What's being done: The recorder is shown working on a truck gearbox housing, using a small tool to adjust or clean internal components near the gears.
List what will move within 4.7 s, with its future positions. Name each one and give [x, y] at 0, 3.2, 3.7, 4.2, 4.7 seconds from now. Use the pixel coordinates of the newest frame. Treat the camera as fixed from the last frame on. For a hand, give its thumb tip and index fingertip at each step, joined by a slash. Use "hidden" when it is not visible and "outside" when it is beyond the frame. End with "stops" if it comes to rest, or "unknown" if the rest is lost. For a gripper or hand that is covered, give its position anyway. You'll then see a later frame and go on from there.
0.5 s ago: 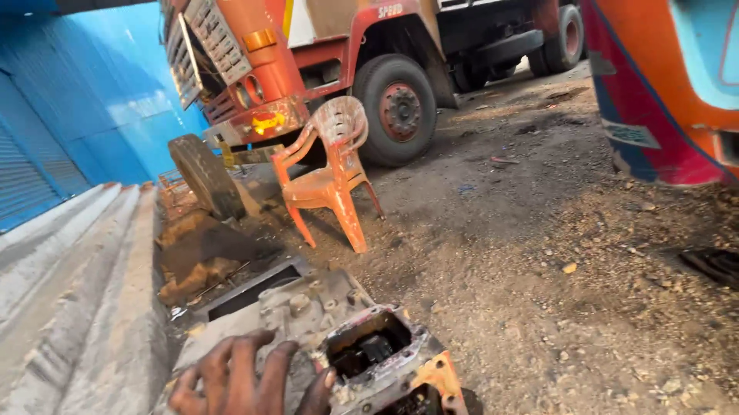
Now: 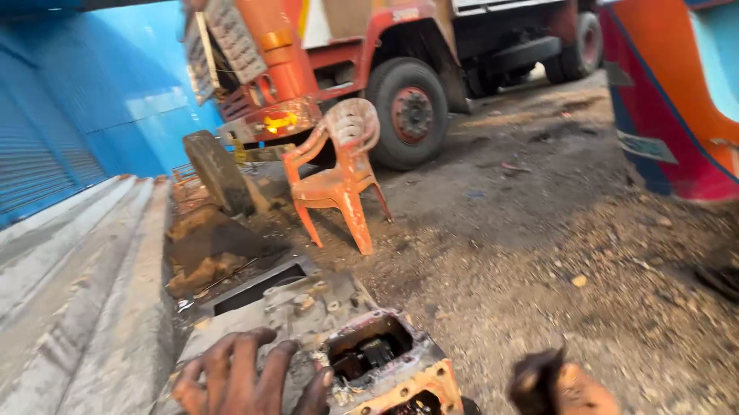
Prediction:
left hand: [318, 376]/[284, 349] [249, 368]/[214, 346] [248, 369]/[210, 353] [248, 372]/[210, 352] [240, 370]/[202, 352]

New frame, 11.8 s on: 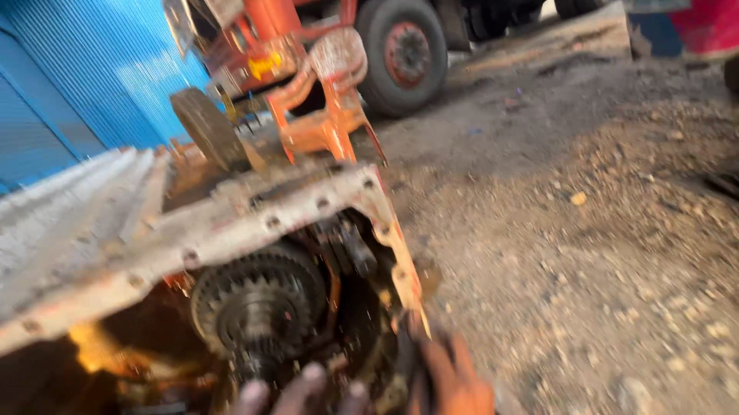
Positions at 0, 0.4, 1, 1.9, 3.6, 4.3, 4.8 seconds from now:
thin flat metal scraper blade: [420, 329] [430, 313] [432, 357] [420, 338] [396, 264] [387, 230] [382, 211]
right hand: [430, 362]/[420, 326] [447, 335]/[443, 302] [443, 362]/[443, 332] [438, 350]/[431, 315] [416, 280]/[405, 243] [404, 236]/[394, 205] [403, 236]/[385, 190]

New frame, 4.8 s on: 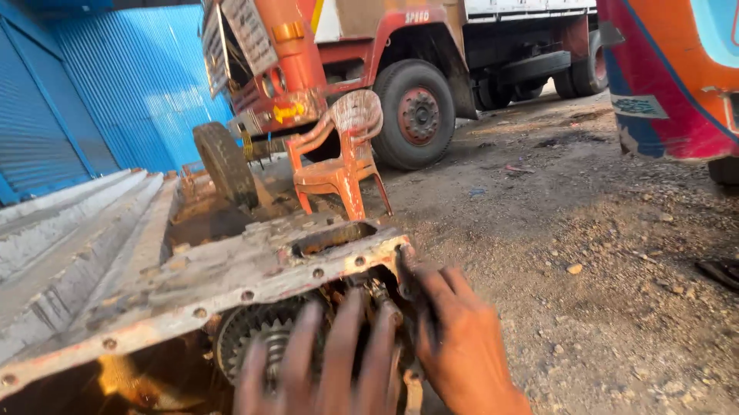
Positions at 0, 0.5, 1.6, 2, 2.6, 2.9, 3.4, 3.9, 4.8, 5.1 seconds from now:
thin flat metal scraper blade: [409, 280] [426, 276] [430, 285] [433, 271] [436, 276] [439, 291] [428, 301] [420, 308] [468, 370] hidden
left hand: [390, 359]/[380, 321] [414, 309]/[401, 261] [412, 303]/[409, 263] [413, 309]/[409, 249] [414, 307]/[411, 252] [419, 319]/[417, 267] [417, 353]/[402, 271] [402, 359]/[391, 286] [344, 412]/[326, 405] [308, 409]/[288, 412]
right hand: [425, 305]/[414, 262] [429, 293]/[428, 276] [434, 294]/[435, 280] [428, 278]/[431, 265] [429, 280]/[433, 267] [441, 305]/[443, 289] [427, 310]/[427, 296] [424, 321]/[420, 300] [481, 405]/[469, 404] outside

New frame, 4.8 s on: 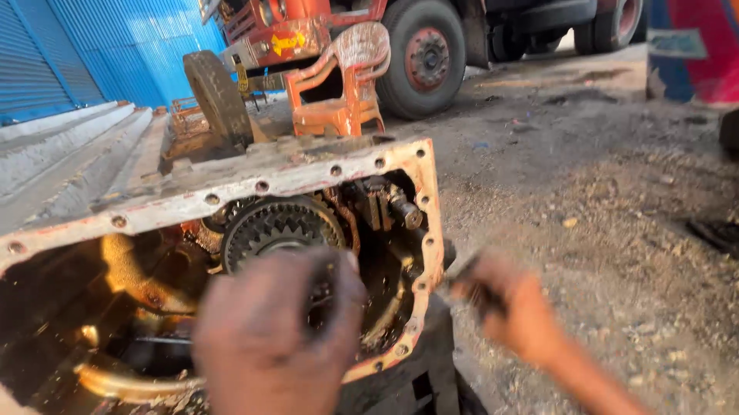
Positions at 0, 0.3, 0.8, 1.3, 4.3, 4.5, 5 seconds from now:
thin flat metal scraper blade: [464, 274] hidden hidden hidden hidden hidden [528, 193]
left hand: [351, 266]/[334, 260] [318, 248]/[299, 250] [386, 318]/[371, 308] [413, 386]/[405, 357] [439, 348]/[434, 325] [443, 343]/[429, 335] [468, 334]/[438, 318]
right hand: [474, 305]/[463, 303] [462, 343]/[449, 337] [434, 365]/[437, 352] [431, 413]/[430, 401] unknown

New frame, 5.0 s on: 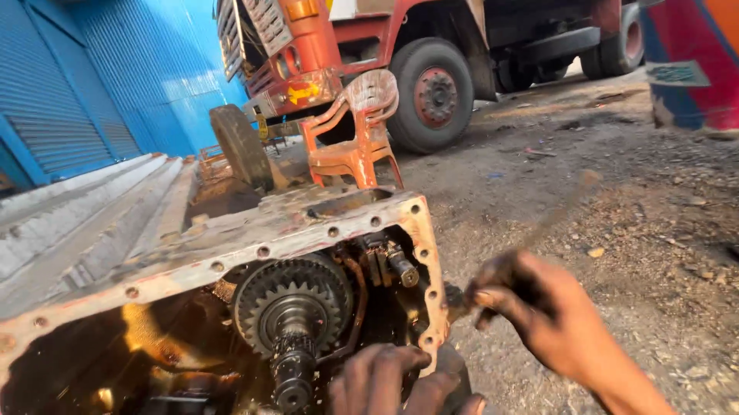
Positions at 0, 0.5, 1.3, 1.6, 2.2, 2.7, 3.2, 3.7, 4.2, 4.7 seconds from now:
thin flat metal scraper blade: [533, 236] [493, 267] [479, 265] [483, 272] [535, 296] [518, 310] [530, 294] [515, 302] [477, 317] [497, 323]
left hand: [473, 402]/[439, 380] [343, 320]/[320, 307] [345, 312]/[325, 309] [348, 312]/[328, 310] [349, 314]/[331, 312] [350, 315]/[332, 312] [352, 317]/[333, 312] [350, 317]/[331, 313] [349, 321]/[330, 318] [390, 382]/[381, 365]
right hand: [478, 303]/[474, 296] [460, 300]/[457, 292] [467, 293]/[464, 281] [464, 309]/[462, 292] [472, 324]/[478, 314] [466, 329]/[474, 317] [465, 325]/[473, 313] [462, 324]/[467, 314] [449, 343]/[455, 331] [474, 393]/[468, 371]

